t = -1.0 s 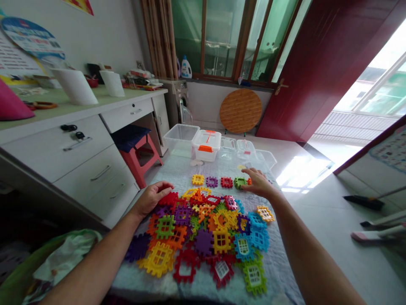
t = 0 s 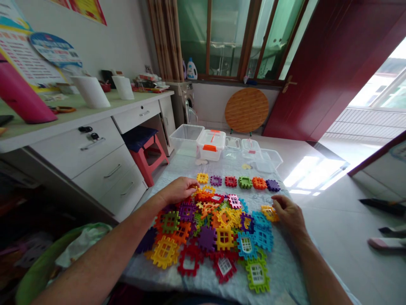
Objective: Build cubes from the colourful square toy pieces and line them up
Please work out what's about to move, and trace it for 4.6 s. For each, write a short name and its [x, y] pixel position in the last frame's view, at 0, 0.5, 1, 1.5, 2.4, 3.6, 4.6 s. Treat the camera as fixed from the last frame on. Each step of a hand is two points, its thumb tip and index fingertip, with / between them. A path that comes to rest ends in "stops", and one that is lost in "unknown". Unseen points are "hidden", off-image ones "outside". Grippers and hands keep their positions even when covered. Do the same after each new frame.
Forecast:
yellow square frame piece: [193, 188] [194, 177] [191, 181] [197, 172] [204, 176] stops
left hand: [197, 191]/[199, 192] [192, 179]/[198, 175] [188, 186]/[192, 175] [194, 181]/[198, 172] [201, 182]/[206, 173] [210, 195]/[212, 196] [205, 190]/[207, 189]

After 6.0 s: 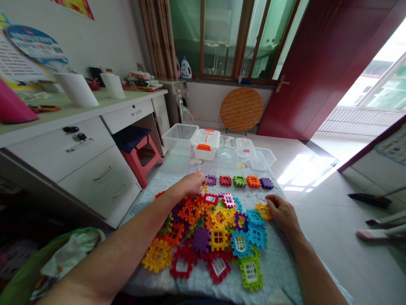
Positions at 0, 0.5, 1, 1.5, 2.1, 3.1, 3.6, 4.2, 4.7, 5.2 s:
yellow piece with white window: hidden hidden [199, 204] [197, 175] stops
red square frame piece: hidden hidden hidden hidden hidden [194, 196] [197, 190] [211, 194] stops
left hand: [200, 187]/[203, 189] [195, 202]/[197, 201] [199, 217]/[203, 202] [197, 183]/[198, 172] [196, 183]/[200, 175] [191, 206]/[200, 197] [196, 199]/[206, 189] [207, 205]/[218, 193] [211, 209]/[222, 191] [212, 207]/[223, 187]

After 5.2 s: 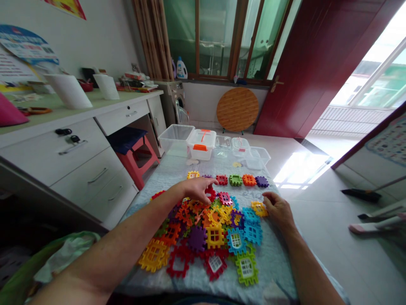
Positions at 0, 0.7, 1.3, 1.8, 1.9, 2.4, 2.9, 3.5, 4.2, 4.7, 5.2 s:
red square frame piece: [209, 192] [219, 206] [219, 204] [223, 189] [225, 179] stops
left hand: [209, 206]/[219, 187] [195, 198]/[198, 178] [166, 183]/[165, 180] [167, 185]/[166, 182] [166, 185]/[165, 183] [165, 185]/[165, 183] [166, 186]/[166, 185] [165, 186]/[165, 184] [163, 185]/[163, 184] stops
right hand: [265, 198]/[263, 197] [217, 219]/[217, 198] [214, 213]/[219, 202] [219, 196]/[221, 186] [221, 186]/[223, 176] [220, 185]/[222, 175] [241, 182]/[242, 173] [264, 203]/[260, 201] [254, 208]/[255, 198] [254, 202]/[254, 197] [240, 214]/[238, 212]

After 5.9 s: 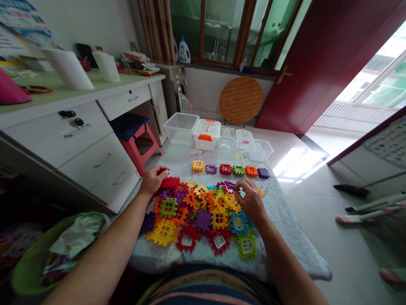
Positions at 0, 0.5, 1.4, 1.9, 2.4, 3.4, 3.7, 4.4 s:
dark purple window piece: [230, 187] [231, 192] [264, 170] stops
solid purple square piece: [204, 220] [204, 220] [204, 220] [204, 220] [204, 220] [230, 193] stops
right hand: [236, 191]/[236, 194] [242, 193]/[240, 194] [267, 176]/[261, 165] [266, 177]/[259, 167] [244, 184]/[240, 174] [233, 200]/[229, 188] [227, 193]/[223, 185] [184, 207]/[183, 194]

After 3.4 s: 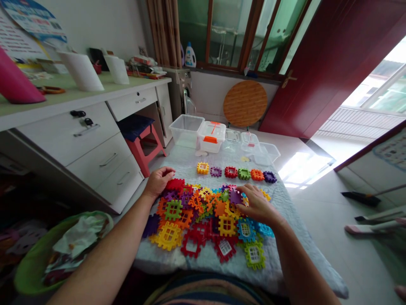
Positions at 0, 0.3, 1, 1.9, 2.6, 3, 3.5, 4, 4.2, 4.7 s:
purple lattice window piece: hidden hidden [187, 201] hidden [231, 192] [229, 190] [229, 191] [229, 190] [223, 172] [214, 171]
right hand: [239, 204]/[235, 192] [233, 197]/[229, 188] [189, 210]/[188, 196] [248, 194]/[237, 175] [235, 197]/[230, 174] [228, 197]/[225, 174] [229, 200]/[224, 176] [229, 196]/[223, 174] [224, 180]/[220, 161] [215, 176]/[211, 159]

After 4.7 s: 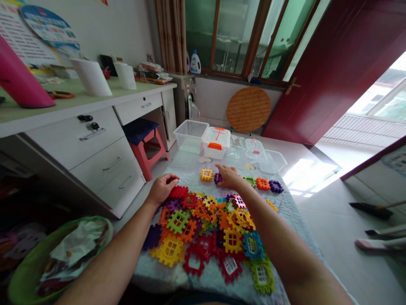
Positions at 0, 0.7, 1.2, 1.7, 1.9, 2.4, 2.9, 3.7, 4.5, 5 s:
right hand: [220, 184]/[216, 166] [220, 184]/[215, 167] [221, 183]/[218, 165] [221, 184]/[217, 166] [221, 184]/[216, 167] [220, 184]/[215, 166] [205, 182]/[204, 166] [263, 194]/[262, 186] [269, 208]/[271, 200] [280, 200]/[273, 202]

